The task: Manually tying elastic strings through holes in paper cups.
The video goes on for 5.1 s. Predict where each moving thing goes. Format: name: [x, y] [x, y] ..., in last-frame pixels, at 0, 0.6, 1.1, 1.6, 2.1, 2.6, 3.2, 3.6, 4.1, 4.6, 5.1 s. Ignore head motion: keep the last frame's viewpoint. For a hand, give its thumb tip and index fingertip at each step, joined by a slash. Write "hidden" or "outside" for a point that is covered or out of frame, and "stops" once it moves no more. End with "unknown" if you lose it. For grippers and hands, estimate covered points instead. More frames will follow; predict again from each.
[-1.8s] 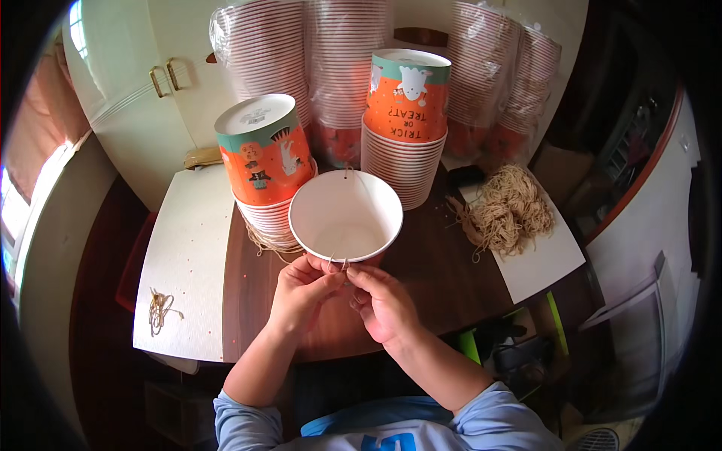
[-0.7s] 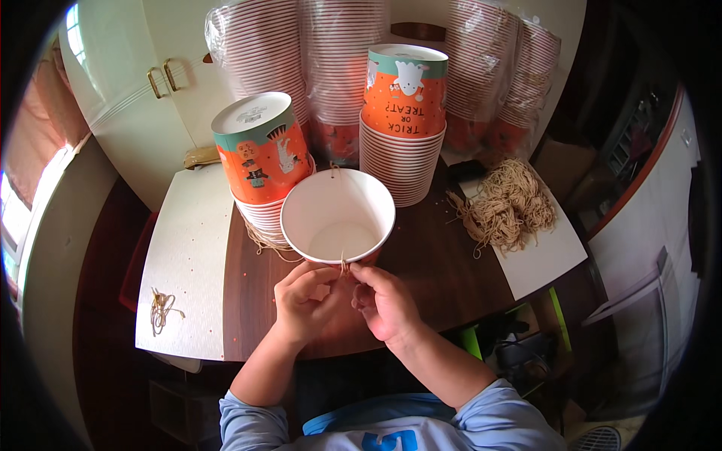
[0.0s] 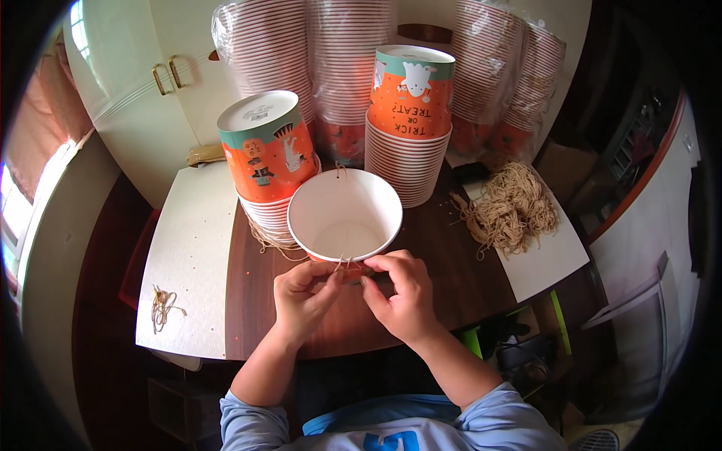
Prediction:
orange Halloween paper cup: [344, 223] [344, 222] [342, 223] [346, 224] [349, 229] [343, 233] [252, 124] [231, 93] [272, 142] stops
tan elastic string: [344, 259] [343, 257] [344, 261] [345, 233] [334, 225] [356, 223] [341, 272] [277, 267] [304, 252] hidden hidden
left hand: [336, 272]/[341, 267] [338, 273]/[343, 268] [338, 274]/[341, 267] [345, 270]/[341, 270] [315, 235]/[320, 237] [338, 278]/[341, 264] [236, 235]/[190, 144] [204, 126]/[172, 96] [277, 187]/[236, 166] [385, 268]/[384, 246] [382, 267]/[378, 250]
right hand: [369, 278]/[369, 263] [363, 274]/[362, 271] [368, 278]/[367, 268] [354, 275]/[355, 268] [351, 275]/[352, 270] [379, 200]/[378, 194] [407, 187]/[381, 101] [276, 124]/[294, 68] [315, 187]/[319, 154] [419, 91]/[425, 59] [425, 62]/[431, 41]

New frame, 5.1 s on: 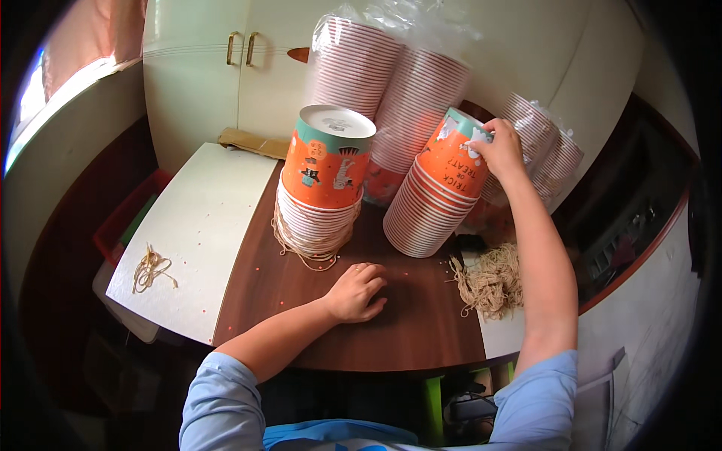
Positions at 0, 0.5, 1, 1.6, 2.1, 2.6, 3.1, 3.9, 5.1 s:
orange Halloween paper cup: [460, 152] [550, 91] [407, 252] [408, 265] [399, 260] [399, 260] [399, 260] [405, 269] [396, 292]
tan elastic string: hidden hidden hidden hidden [518, 223] [556, 201] [421, 352] [446, 319] [425, 339]
left hand: [383, 300]/[383, 284] [385, 299]/[388, 278] [359, 218]/[360, 219] [367, 247]/[360, 231] [371, 251]/[360, 249] [369, 249]/[365, 245] [360, 245]/[357, 236] [363, 228]/[360, 217] [367, 249]/[364, 248]
right hand: [474, 141]/[485, 126] [576, 157]/[582, 154] [435, 295]/[421, 287] [451, 275]/[451, 273] [550, 179]/[548, 181] [587, 105]/[583, 101] [455, 423]/[439, 384] [440, 254]/[440, 250] [384, 251]/[388, 248]

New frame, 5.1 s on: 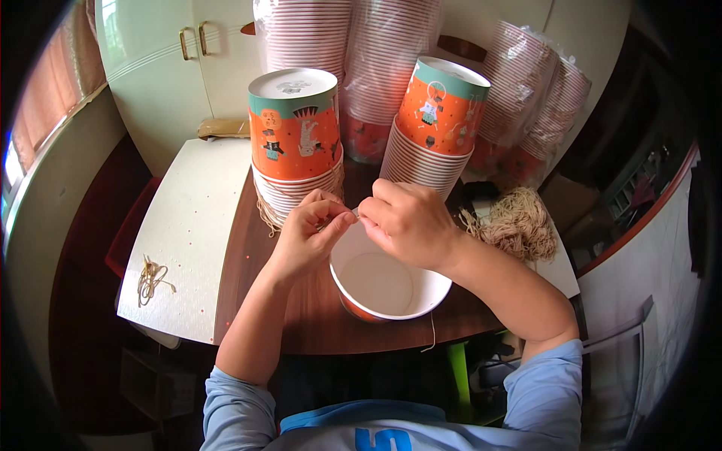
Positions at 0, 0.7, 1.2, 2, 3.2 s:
orange Halloween paper cup: [389, 265] [389, 265] [389, 265] [389, 264] [400, 215]
tan elastic string: [430, 316] [428, 319] [428, 319] [428, 319] [379, 252]
left hand: [351, 219]/[349, 218] [348, 223]/[348, 221] [346, 214]/[349, 210] [349, 214]/[355, 211] [359, 244]/[362, 247]
right hand: [370, 219]/[372, 215] [365, 220]/[368, 215] [375, 218]/[379, 218] [373, 216]/[376, 219] [381, 288]/[376, 285]

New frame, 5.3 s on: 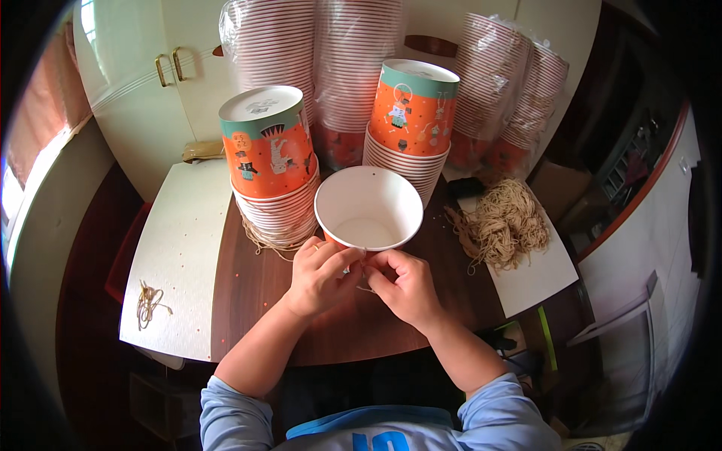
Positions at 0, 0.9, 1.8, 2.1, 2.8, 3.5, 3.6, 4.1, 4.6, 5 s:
orange Halloween paper cup: [369, 216] [366, 212] [355, 211] stops
left hand: [354, 264]/[359, 253] [365, 265]/[367, 265] [357, 262]/[356, 253] [360, 267]/[366, 255] [359, 267]/[366, 256] [356, 258]/[354, 257] [356, 258]/[354, 256] [359, 259]/[358, 262] [359, 261]/[361, 266] [361, 287]/[362, 287]
right hand: [368, 269]/[369, 264] [378, 257]/[375, 252] [380, 253]/[368, 252] [380, 255]/[370, 253] [381, 254]/[370, 254] [380, 250]/[372, 249] [379, 252]/[375, 253] [388, 250]/[394, 249] [386, 261]/[390, 244] [370, 276]/[364, 262]

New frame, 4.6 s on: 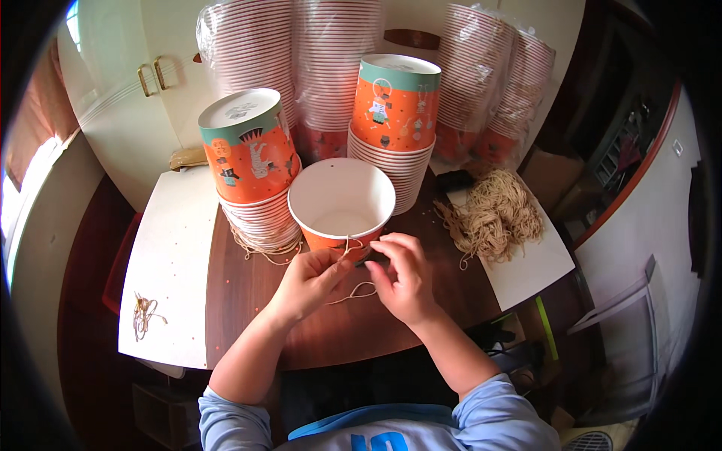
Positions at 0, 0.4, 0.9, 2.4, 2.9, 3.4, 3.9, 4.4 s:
orange Halloween paper cup: [342, 210] [343, 214] [339, 223] [370, 230] stops
tan elastic string: [357, 286] [355, 285] [352, 274] [422, 238] [411, 240] [416, 238] [414, 236] [414, 232]
left hand: [346, 262]/[349, 267] [349, 288]/[350, 288] [329, 302]/[338, 309] [351, 294]/[357, 309] [340, 267]/[357, 283] [348, 288]/[353, 296] [346, 289]/[351, 291] [343, 289]/[343, 283]
right hand: [374, 261]/[376, 243] [358, 276]/[351, 263] [377, 249]/[378, 244] [351, 316]/[341, 261] [369, 277]/[367, 270] [367, 297]/[355, 253] [361, 291]/[358, 279] [355, 281]/[360, 277]

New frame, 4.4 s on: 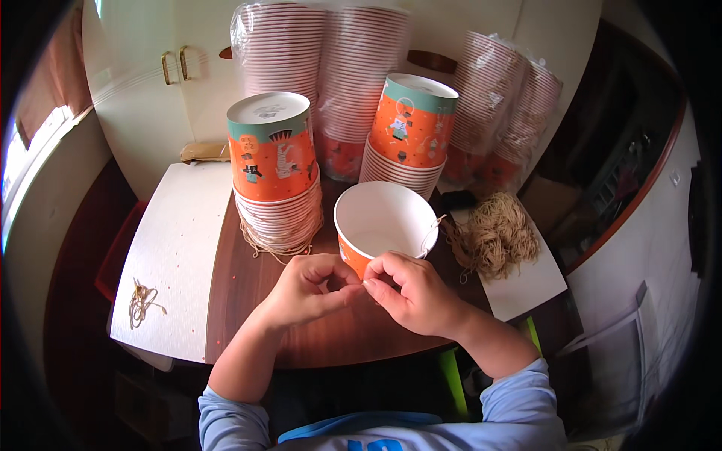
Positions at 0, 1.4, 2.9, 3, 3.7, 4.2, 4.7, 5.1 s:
orange Halloween paper cup: [385, 230] [380, 235] [401, 243] [401, 242] [405, 245] [406, 238] [396, 251] [398, 251]
tan elastic string: [425, 241] [436, 222] [430, 235] [430, 235] [436, 234] [425, 224] [361, 258] [364, 255]
left hand: [355, 291]/[354, 285] [319, 225]/[323, 218] [339, 294]/[340, 294] [340, 294]/[341, 295] [357, 264]/[354, 262] [352, 272]/[357, 265] [349, 264]/[359, 266] [347, 260]/[357, 263]
right hand: [368, 283]/[373, 280] [344, 215]/[346, 216] [389, 292]/[380, 263] [390, 289]/[382, 262] [392, 289]/[376, 281] [354, 272]/[330, 271] [385, 256]/[385, 248] [372, 271]/[376, 268]

